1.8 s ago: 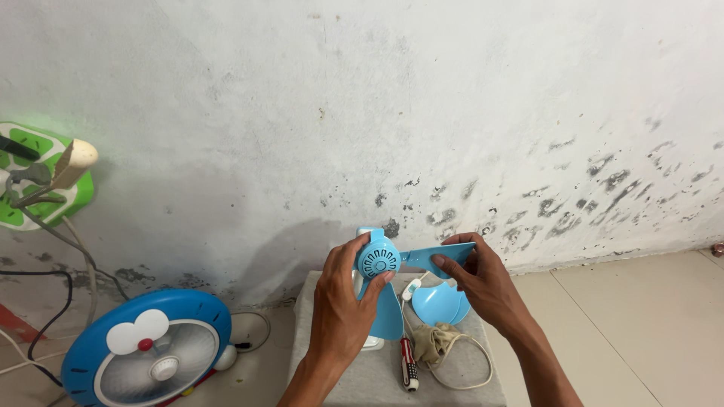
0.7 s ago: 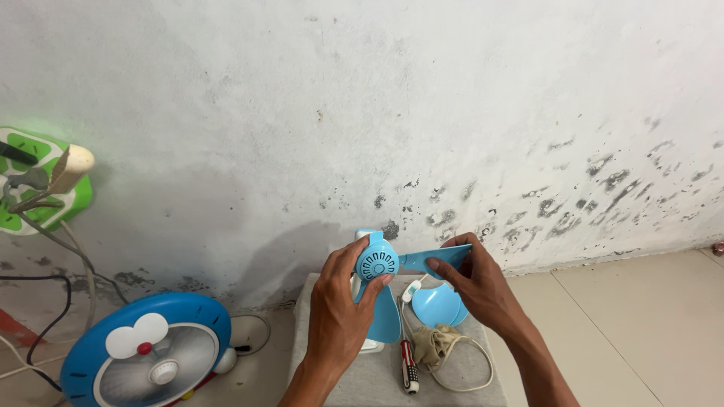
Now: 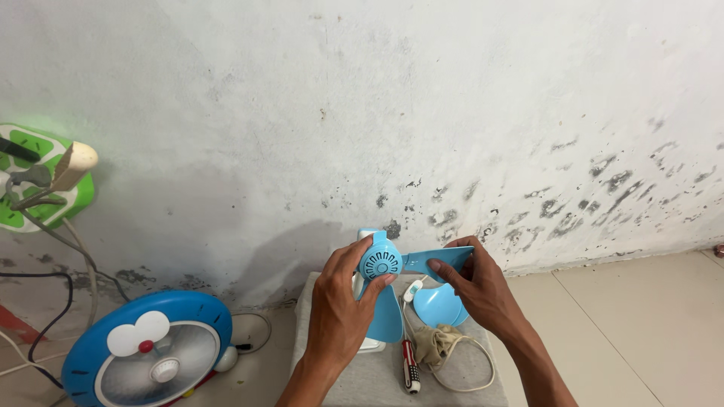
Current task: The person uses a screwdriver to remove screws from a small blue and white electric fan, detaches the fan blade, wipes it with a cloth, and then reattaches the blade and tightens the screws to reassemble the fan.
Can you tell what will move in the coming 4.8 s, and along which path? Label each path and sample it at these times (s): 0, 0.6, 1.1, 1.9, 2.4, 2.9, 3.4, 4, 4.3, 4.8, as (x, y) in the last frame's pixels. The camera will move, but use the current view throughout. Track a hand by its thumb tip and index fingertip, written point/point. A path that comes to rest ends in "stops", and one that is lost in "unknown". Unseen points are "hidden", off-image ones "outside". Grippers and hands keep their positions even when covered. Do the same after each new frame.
small blue and white fan: (380, 271) (380, 271) (381, 271) (385, 272) (380, 266) (366, 279) (376, 278) (380, 282) (377, 270) (370, 267)
light blue fan blade: (439, 260) (438, 261) (438, 262) (441, 262) (433, 262) (383, 326) (362, 329) (393, 337) (372, 328) (332, 262)
red-handled screwdriver: (408, 354) (408, 354) (408, 354) (408, 354) (413, 344) (461, 340) (487, 289) (467, 256) (427, 252) (412, 252)
left hand: (391, 277)/(369, 239) (391, 278)/(370, 238) (389, 279)/(371, 240) (408, 283)/(371, 235) (389, 281)/(364, 232) (352, 292)/(385, 249) (354, 286)/(398, 253) (434, 370)/(378, 312) (376, 331)/(355, 290) (348, 260)/(344, 253)
right hand: (433, 264)/(444, 256) (430, 264)/(446, 258) (427, 265)/(445, 259) (395, 366)/(425, 347) (411, 361)/(416, 355) (451, 337)/(460, 352) (482, 292)/(485, 307) (440, 277)/(439, 273) (396, 275)/(402, 268) (371, 281)/(394, 274)

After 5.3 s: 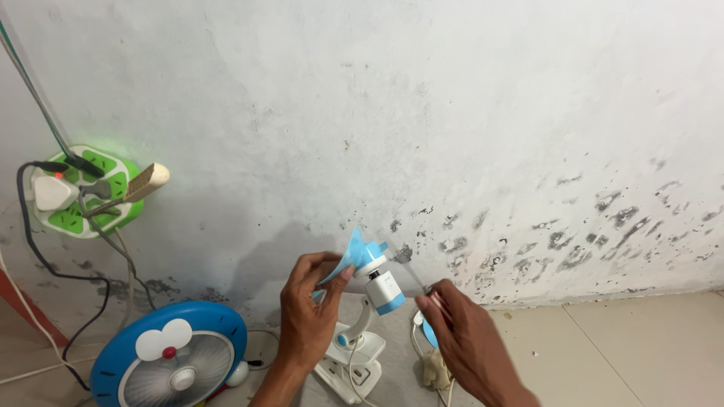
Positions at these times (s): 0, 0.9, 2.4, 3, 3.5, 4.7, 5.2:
red-handled screwdriver: (428, 292) (418, 302) (414, 304) stops
right hand: (423, 301)/(436, 311) (422, 314)/(430, 301) (404, 316)/(431, 291) (407, 309)/(432, 299) (411, 317)/(429, 297) (406, 310)/(429, 298) (403, 308)/(431, 309)

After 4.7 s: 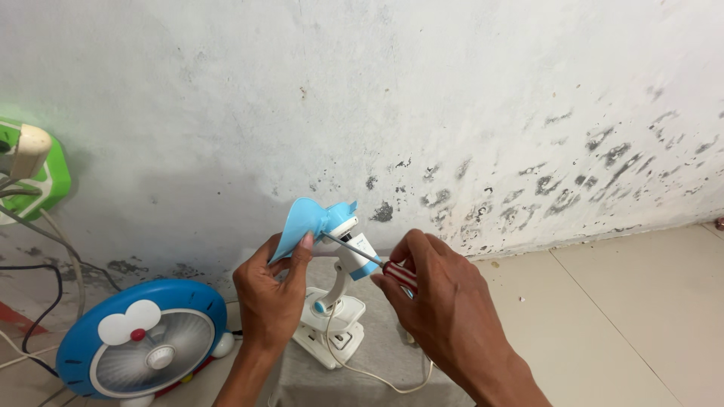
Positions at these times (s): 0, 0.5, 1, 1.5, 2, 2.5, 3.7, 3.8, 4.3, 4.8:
light blue fan blade: (300, 225) (301, 225) (299, 225) (305, 225) (311, 223) (312, 230) stops
right hand: (374, 275)/(399, 259) (370, 274)/(403, 270) (368, 277)/(400, 263) (370, 285)/(399, 267) (368, 282)/(405, 261) (385, 285)/(416, 273) (370, 286)/(401, 261) (373, 284)/(405, 270) (371, 281)/(404, 256) (374, 285)/(412, 262)

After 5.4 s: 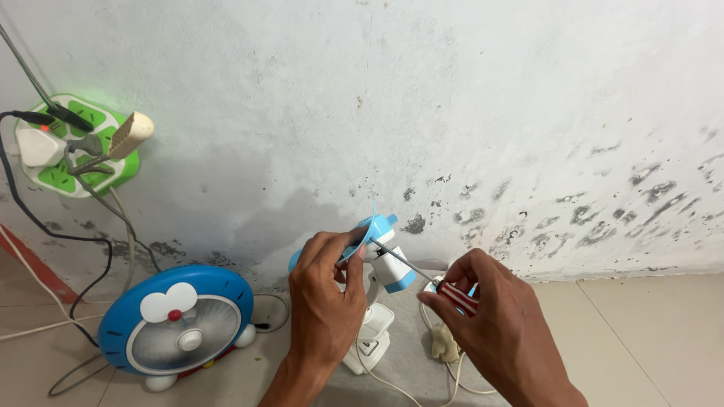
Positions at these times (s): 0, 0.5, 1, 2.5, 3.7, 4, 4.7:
small blue and white fan: (390, 268) (393, 268) (397, 268) (397, 263) (402, 257) stops
light blue fan blade: (366, 232) (366, 234) (372, 232) (372, 229) (373, 222) stops
left hand: (361, 249)/(363, 240) (362, 246)/(361, 239) (367, 246)/(366, 239) (367, 246)/(364, 221) (368, 240)/(360, 221) (320, 249)/(363, 220) (315, 249)/(362, 224)
right hand: (412, 284)/(446, 278) (419, 293)/(450, 273) (421, 295)/(448, 269) (428, 285)/(455, 273) (439, 274)/(450, 276) (433, 275)/(450, 274) (431, 284)/(453, 267)

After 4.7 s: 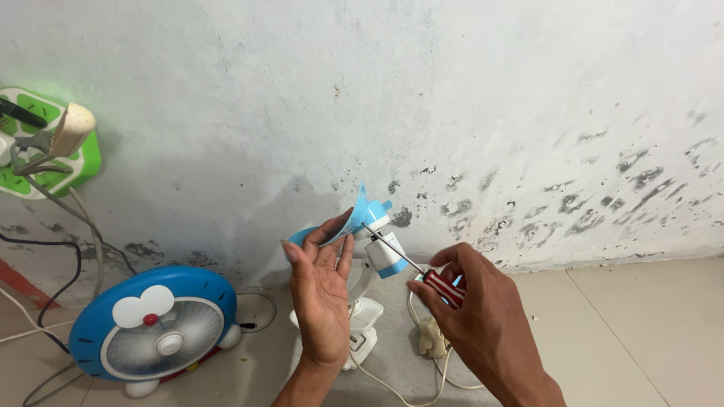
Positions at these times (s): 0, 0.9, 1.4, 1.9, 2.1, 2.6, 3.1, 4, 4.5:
light blue fan blade: (354, 218) (355, 218) (352, 216) (354, 222) (351, 221) (350, 222) (352, 223) (343, 226) (334, 231)
red-handled screwdriver: (421, 271) (420, 268) (419, 272) (422, 277) (420, 277) (421, 276) (422, 278) (398, 256) (408, 274)
left hand: (288, 252)/(340, 222) (333, 242)/(345, 234) (327, 236)/(341, 231) (331, 238)/(344, 235) (326, 240)/(341, 234) (324, 242)/(341, 236) (329, 245)/(345, 236) (324, 245)/(338, 238) (310, 253)/(330, 244)
right hand: (414, 284)/(437, 265) (427, 281)/(433, 280) (412, 276)/(433, 277) (415, 281)/(432, 280) (406, 293)/(437, 277) (405, 290)/(434, 268) (409, 292)/(443, 279) (406, 267)/(441, 282) (397, 284)/(421, 271)

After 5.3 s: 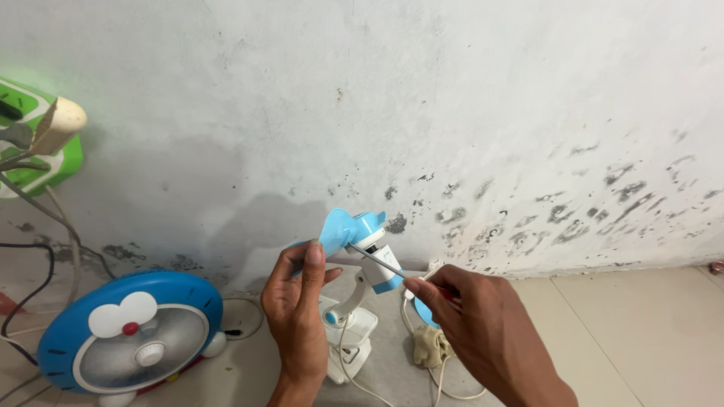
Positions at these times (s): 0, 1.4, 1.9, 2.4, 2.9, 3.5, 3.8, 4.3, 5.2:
small blue and white fan: (378, 269) (383, 271) (383, 271) (384, 269) (384, 271) (384, 270) (384, 271) (384, 269) (391, 276)
red-handled screwdriver: (412, 280) (423, 284) (422, 287) (422, 282) (425, 281) (422, 286) (423, 284) (424, 286) (424, 292)
left hand: (311, 250)/(330, 251) (327, 249)/(344, 246) (326, 249)/(344, 245) (326, 249)/(345, 246) stops
right hand: (424, 294)/(432, 309) (411, 289)/(431, 283) (408, 292)/(427, 287) (414, 297)/(431, 275) (425, 295)/(442, 280) (415, 303)/(437, 278) (418, 297)/(436, 291) (418, 298)/(438, 293) (408, 301)/(438, 301)

